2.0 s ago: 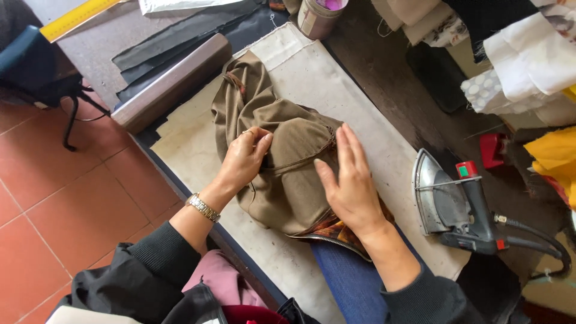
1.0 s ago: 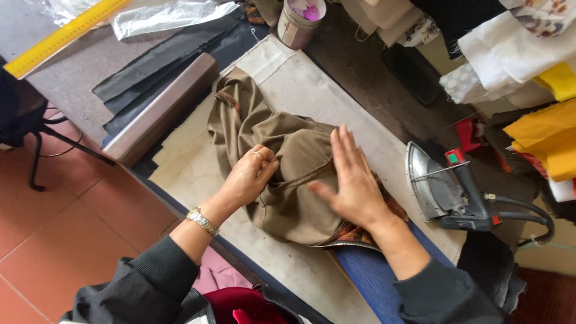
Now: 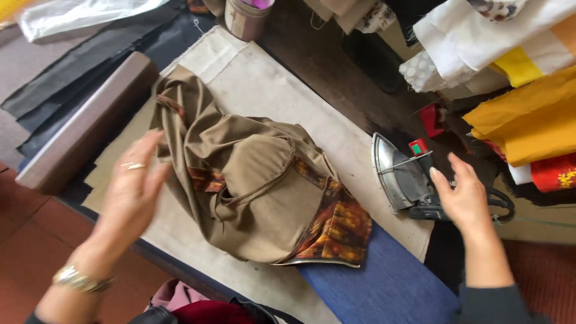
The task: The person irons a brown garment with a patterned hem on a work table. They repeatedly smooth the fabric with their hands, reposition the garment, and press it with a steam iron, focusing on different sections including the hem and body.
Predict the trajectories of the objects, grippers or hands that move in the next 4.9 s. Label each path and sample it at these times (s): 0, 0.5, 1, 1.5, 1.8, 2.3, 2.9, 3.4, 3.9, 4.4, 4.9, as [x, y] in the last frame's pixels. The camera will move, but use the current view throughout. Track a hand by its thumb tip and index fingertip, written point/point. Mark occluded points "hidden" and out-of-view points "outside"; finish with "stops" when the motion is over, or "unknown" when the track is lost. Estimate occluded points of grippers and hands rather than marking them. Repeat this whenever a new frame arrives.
brown garment with patterned hem: [259, 180] [259, 180] [253, 178] [249, 177] [240, 169] [249, 178] stops
steam iron with red knob: [414, 180] [415, 178] [432, 163] [349, 166] [304, 176] [335, 151] [342, 190] [389, 164] [400, 169] stops
left hand: [170, 164]/[173, 133] [127, 194]/[118, 166] [211, 172]/[214, 160] [224, 163]/[225, 166] [191, 159]/[190, 159] [71, 227]/[78, 224] [84, 239]/[89, 234] [142, 232]/[146, 232] [148, 225]/[150, 226] [197, 240]/[191, 227] [215, 241]/[225, 223]
right hand: [430, 174]/[442, 159] [410, 146]/[413, 164] [440, 142]/[450, 159] [349, 191]/[380, 170] [297, 211]/[328, 179] [319, 147]/[335, 144] [334, 205]/[356, 184] [371, 134]/[400, 148] [389, 130]/[404, 153] [406, 169]/[400, 164] [347, 260]/[339, 244]

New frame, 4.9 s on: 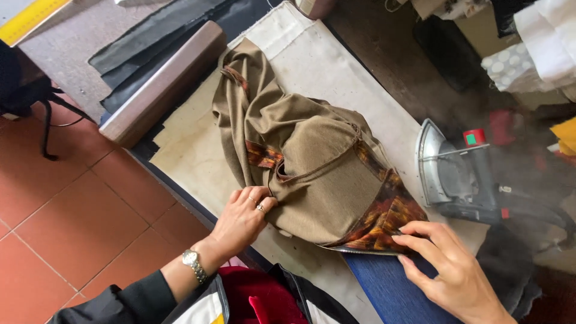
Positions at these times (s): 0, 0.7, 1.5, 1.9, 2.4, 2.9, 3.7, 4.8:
brown garment with patterned hem: [304, 162] [312, 169] [308, 177] [310, 172] [312, 155] [316, 157] [320, 182] [305, 182]
left hand: [263, 214]/[274, 198] [329, 266]/[326, 258] [309, 120]/[299, 124] [334, 87]/[326, 86] [405, 183]/[404, 184] [292, 193]/[306, 184] [352, 226]/[328, 226] [292, 151]/[289, 160]
right hand: [401, 256]/[396, 238] [448, 194]/[442, 192] [422, 204]/[417, 188] [422, 202]/[418, 191] [433, 195]/[436, 192] [417, 200]/[419, 199] [446, 186]/[435, 188] [375, 187]/[379, 150]

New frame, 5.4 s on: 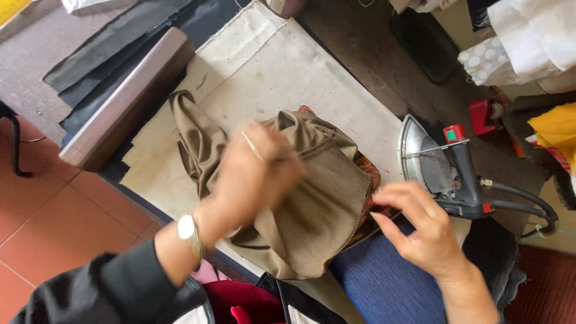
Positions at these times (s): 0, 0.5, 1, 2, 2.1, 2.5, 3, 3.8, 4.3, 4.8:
brown garment with patterned hem: [292, 187] [280, 178] [275, 169] [281, 181] [280, 182] [287, 183] [272, 182] [280, 166] [281, 174] [275, 178]
steam iron with red knob: [443, 169] [443, 169] [443, 169] [443, 169] [443, 169] [443, 169] [443, 169] [443, 169] [441, 168] [407, 152]
left hand: [300, 162]/[278, 157] [293, 252]/[309, 231] [282, 207]/[285, 197] [335, 261]/[330, 253] [340, 263]/[327, 265] [332, 277]/[308, 273] [227, 175]/[233, 160] [318, 218]/[334, 205] [255, 219]/[275, 215] [219, 179]/[228, 158]
right hand: [373, 215]/[373, 197] [383, 207]/[377, 205] [384, 205]/[374, 201] [390, 209]/[379, 209] [397, 208]/[386, 212] [426, 197]/[402, 191] [311, 201]/[313, 144] [454, 153]/[466, 153] [441, 132]/[450, 157] [425, 159]/[425, 144]

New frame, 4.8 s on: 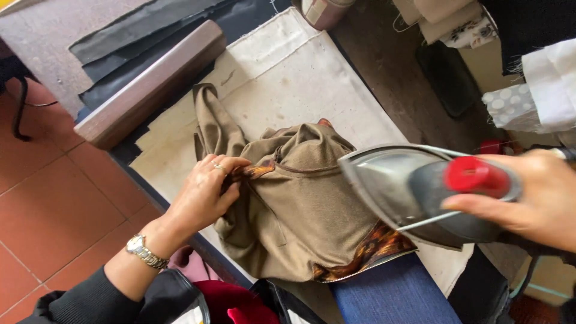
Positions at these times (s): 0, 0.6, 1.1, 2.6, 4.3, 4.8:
brown garment with patterned hem: [292, 193] [287, 200] [287, 200] [295, 218] [272, 92] [283, 112]
steam iron with red knob: [436, 193] [347, 184] [445, 177] [414, 147] stops
left hand: [235, 185]/[247, 165] [147, 167]/[160, 138] [110, 173]/[125, 157] [228, 222]/[227, 221] unknown
right hand: [451, 202]/[452, 186] [339, 200]/[372, 193] [431, 135]/[454, 165] [444, 290]/[413, 288] [424, 10]/[423, 26] [372, 178]/[356, 161]

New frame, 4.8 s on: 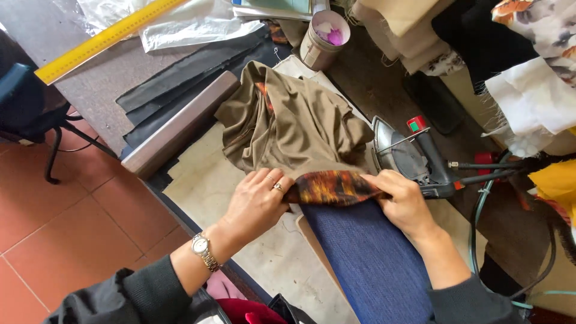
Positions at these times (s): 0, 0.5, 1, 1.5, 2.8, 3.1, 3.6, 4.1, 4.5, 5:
brown garment with patterned hem: [297, 140] [331, 195] [340, 214] [342, 215] [326, 196] [327, 196] [316, 191] [312, 191] [316, 191] [325, 196]
left hand: [282, 199]/[290, 181] [364, 303]/[374, 296] [304, 205]/[315, 189] [321, 141]/[320, 143] [310, 160]/[299, 162] [303, 155]/[294, 165] [297, 157]/[291, 172] [299, 162]/[298, 175] [297, 164]/[296, 178] [289, 160]/[296, 176]
right hand: [376, 190]/[361, 175] [438, 247]/[432, 232] [442, 267]/[432, 251] [443, 271]/[434, 255] [347, 161]/[354, 172] [374, 163]/[378, 161] [332, 196]/[335, 163] [326, 194]/[331, 158] [339, 190]/[342, 155] [413, 131]/[413, 142]

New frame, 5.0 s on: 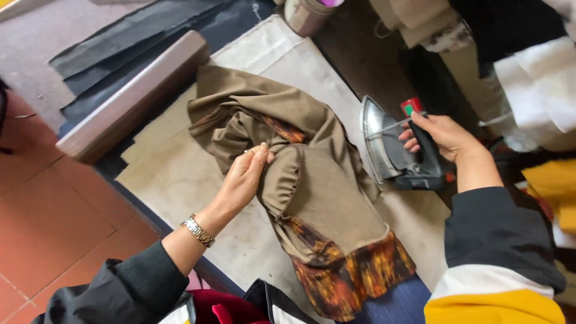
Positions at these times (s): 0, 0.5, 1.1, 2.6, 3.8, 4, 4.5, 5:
brown garment with patterned hem: [306, 184] [303, 181] [285, 169] [298, 167] [298, 167] [298, 167] [298, 167] [308, 184]
steam iron with red knob: [400, 148] [435, 158] [366, 268] [316, 313] [395, 127] [393, 126] [396, 131] [396, 131]
left hand: [265, 146]/[272, 164] [270, 164]/[263, 181] [262, 162]/[257, 172] [127, 193]/[132, 203] [152, 201]/[156, 202] [156, 200]/[158, 202] [251, 207]/[250, 185] [268, 201]/[265, 200]
right hand: [407, 114]/[405, 127] [450, 99]/[455, 137] [372, 221]/[388, 255] outside/[348, 299] [394, 87]/[407, 111] [396, 85]/[404, 111] [406, 227]/[395, 210] [402, 261]/[401, 260]

